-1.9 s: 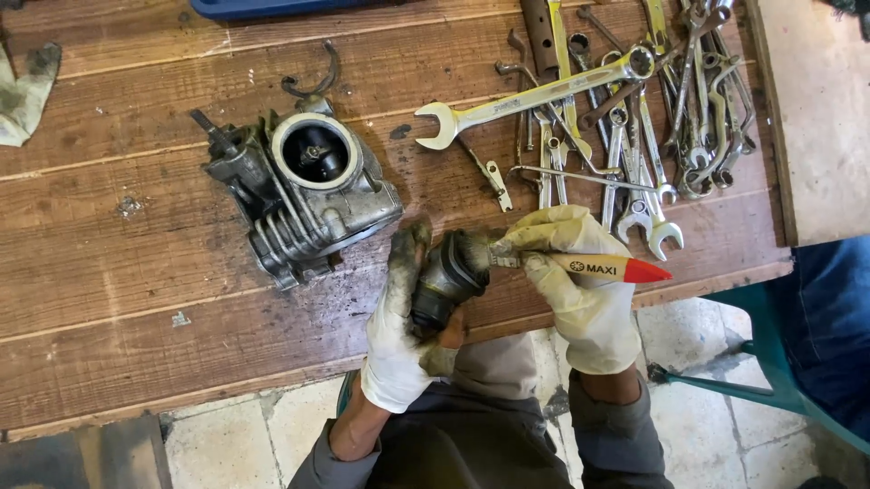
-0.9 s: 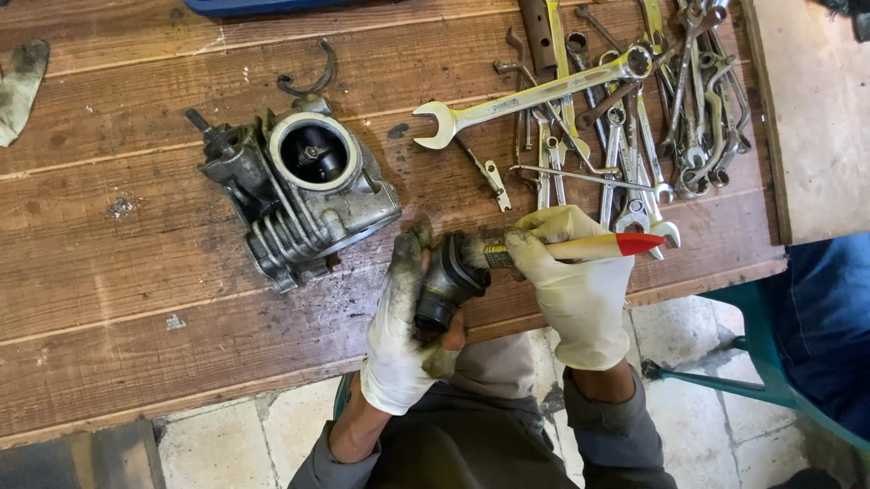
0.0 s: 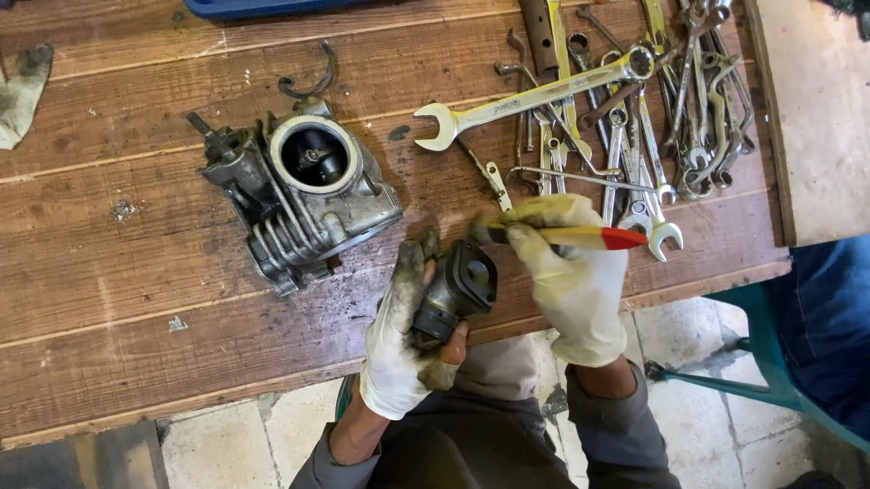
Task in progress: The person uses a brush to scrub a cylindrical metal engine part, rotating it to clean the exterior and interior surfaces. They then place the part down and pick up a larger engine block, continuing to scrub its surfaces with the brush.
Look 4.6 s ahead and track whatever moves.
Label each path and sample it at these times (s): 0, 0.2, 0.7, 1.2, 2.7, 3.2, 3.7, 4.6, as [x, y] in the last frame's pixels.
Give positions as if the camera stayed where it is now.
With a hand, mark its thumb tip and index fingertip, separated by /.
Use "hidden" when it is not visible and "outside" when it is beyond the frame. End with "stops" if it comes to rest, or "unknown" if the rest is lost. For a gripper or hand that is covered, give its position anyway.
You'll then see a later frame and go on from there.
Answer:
dark cylindrical engine intake pipe: [454, 289] [459, 286] [453, 294] [434, 275] [438, 279] [430, 277] [445, 282] [460, 310]
wooden paintbrush with red tip: [560, 236] [597, 256] [569, 213] [589, 274] hidden [396, 387] [514, 286] [514, 297]
left hand: [461, 323]/[425, 266] [461, 316]/[419, 274] [456, 325]/[419, 261] [442, 316]/[420, 247] [433, 311]/[423, 254] [424, 317]/[409, 254] [436, 325]/[429, 265] [415, 343]/[446, 254]
right hand: [513, 229]/[525, 220] [560, 260]/[546, 239] [529, 223]/[522, 219] [544, 260]/[555, 263] unknown

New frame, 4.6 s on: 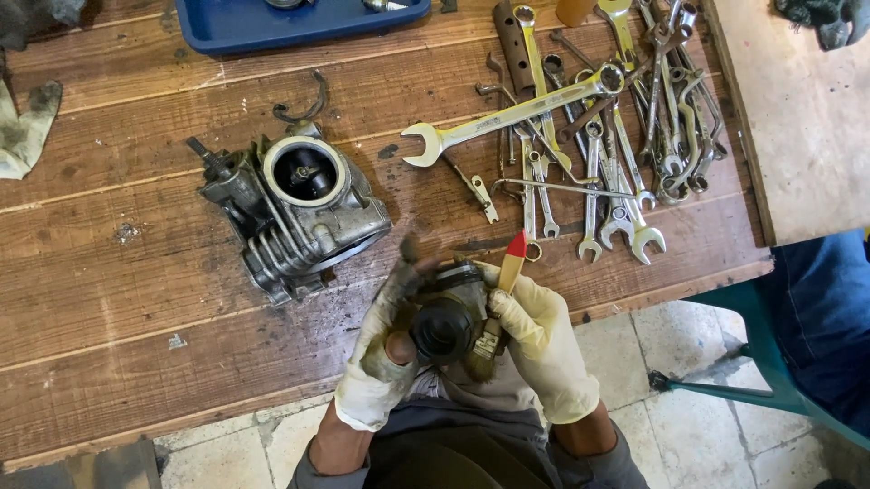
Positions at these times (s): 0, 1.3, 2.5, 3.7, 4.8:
wooden paintbrush with red tip: [500, 302] [602, 296] [503, 293] [519, 302] [620, 308]
left hand: [402, 346]/[433, 262] [428, 258]/[421, 234] [421, 255]/[418, 231] [482, 333]/[449, 254] [487, 321]/[458, 255]
right hand: [492, 297]/[474, 269] [595, 299]/[596, 273] [492, 300]/[490, 291] [482, 292]/[481, 247] [614, 288]/[574, 255]

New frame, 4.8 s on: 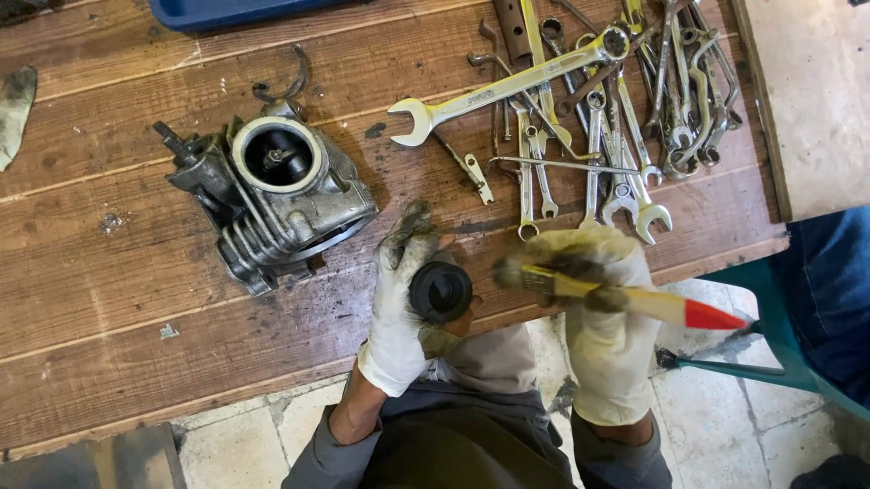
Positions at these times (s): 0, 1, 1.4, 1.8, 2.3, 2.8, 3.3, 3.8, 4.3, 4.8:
dark cylindrical engine intake pipe: [440, 291] [442, 269] [443, 278] [439, 281] [438, 281] [437, 283] [439, 291] stops
wooden paintbrush with red tip: [614, 296] [599, 289] [580, 299] [556, 288] [587, 299] [576, 291] [574, 285] [541, 295] [576, 317] [524, 315]
left hand: [480, 309]/[448, 240] [478, 296]/[449, 227] [480, 316]/[464, 232] [473, 303]/[448, 233] [477, 303]/[442, 229] [478, 304]/[444, 227] [478, 310]/[443, 230] [475, 303]/[434, 227] [483, 310]/[439, 225] [442, 244]/[436, 222]
right hand: [607, 277]/[568, 240] [555, 275]/[541, 250] [521, 272]/[522, 261] [505, 257]/[508, 242] [540, 275]/[553, 277] [529, 259]/[520, 256] [529, 254]/[525, 251] [498, 287]/[493, 260] [535, 297]/[528, 299] [471, 312]/[464, 300]

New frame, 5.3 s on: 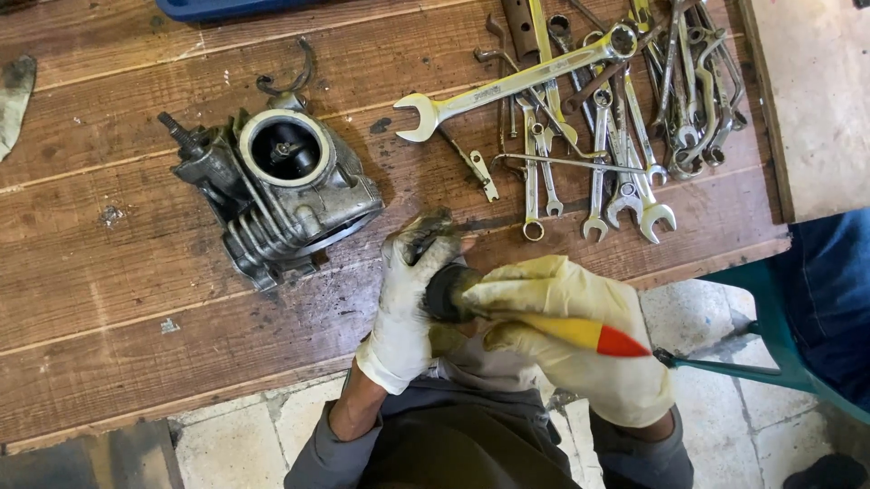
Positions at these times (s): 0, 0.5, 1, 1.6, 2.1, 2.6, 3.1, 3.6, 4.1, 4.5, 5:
dark cylindrical engine intake pipe: [446, 291] [453, 289] [454, 289] [456, 289] [456, 291] [398, 373] [332, 49] outside [309, 4] outside [329, 15]
wooden paintbrush with red tip: [546, 325] [550, 317] [540, 305] [547, 317] [543, 314] [706, 242] hidden hidden hidden hidden hidden
left hand: [457, 237]/[457, 223] [473, 242]/[463, 223] [487, 287]/[466, 229] [478, 261]/[470, 226] [473, 250]/[458, 214] [443, 364]/[421, 297] outside outside [388, 38]/outside [379, 82]/outside [376, 117]/outside
right hand: [489, 330]/[474, 293] [504, 312]/[502, 288] [508, 303]/[527, 277] [498, 297]/[517, 288] [480, 310]/[499, 295] [726, 236]/[736, 188] outside unknown

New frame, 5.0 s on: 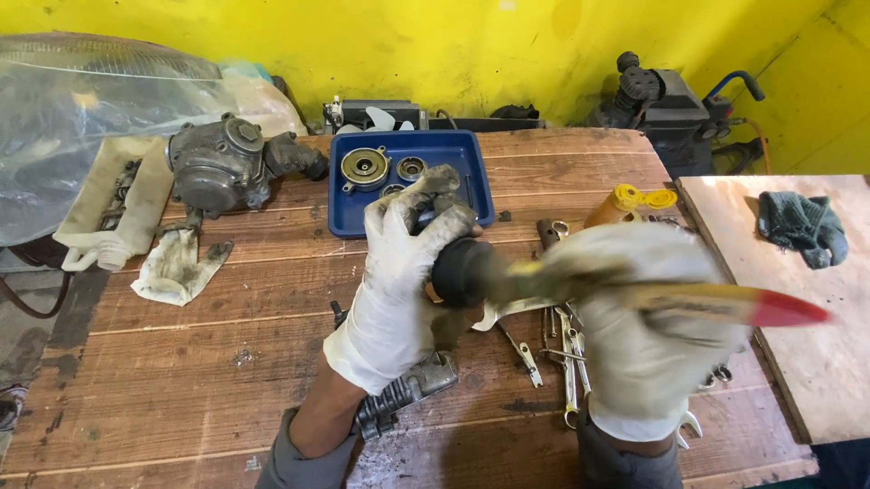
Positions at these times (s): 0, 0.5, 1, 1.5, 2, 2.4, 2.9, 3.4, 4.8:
dark cylindrical engine intake pipe: [457, 268] [465, 274] [462, 273] [443, 252] [420, 240] [417, 243] [423, 248] [419, 247] [446, 251]
wooden paintbrush with red tip: [646, 295] [619, 248] [582, 234] [629, 265] [585, 269] [587, 267] [562, 272] [584, 253] [600, 246]
left hand: [469, 321]/[474, 221] [477, 313]/[474, 213] [475, 312]/[475, 222] [493, 286]/[456, 223] [469, 265]/[456, 233] [468, 278]/[462, 234] [462, 304]/[474, 242] [454, 280]/[467, 241] [489, 283]/[449, 240]
right hand: [588, 257]/[571, 256] [561, 227]/[579, 217] [540, 220]/[559, 213] [578, 232]/[588, 227] [533, 247]/[538, 239] [542, 244]/[541, 232] [521, 270]/[511, 252] [533, 259]/[527, 236] [547, 214]/[555, 203]

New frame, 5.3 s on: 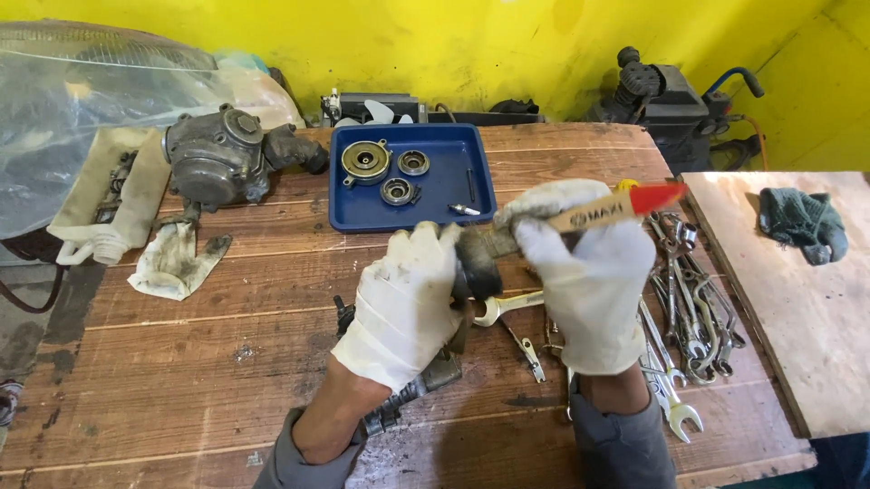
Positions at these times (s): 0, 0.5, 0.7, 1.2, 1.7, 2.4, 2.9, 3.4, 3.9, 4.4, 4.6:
dark cylindrical engine intake pipe: [469, 269] [453, 267] [447, 263] [452, 270] [439, 262] [432, 259] [414, 244] [421, 258] [432, 270] [453, 263] [454, 257]
wooden paintbrush with red tip: [568, 221] [595, 220] [633, 249] [591, 304] [540, 245] [534, 263] [667, 264] [595, 293] [608, 277] [604, 279] [595, 277]
left hand: [454, 303]/[451, 241] [471, 311]/[470, 236] [472, 314]/[454, 226] [477, 290]/[459, 221] [440, 232]/[431, 196] [422, 250]/[430, 206] [460, 256]/[433, 209] [394, 242]/[439, 217] [375, 200]/[460, 224] [417, 221]/[483, 217] [413, 231]/[454, 208]
right hand: [525, 216]/[532, 207] [555, 213]/[548, 213] [576, 233]/[580, 222] [514, 282]/[526, 272] [480, 247]/[494, 238] [474, 263]/[511, 230] [660, 278]/[634, 234] [585, 270]/[567, 268] [570, 280]/[575, 257] [580, 271]/[599, 252] [561, 255]/[590, 240]

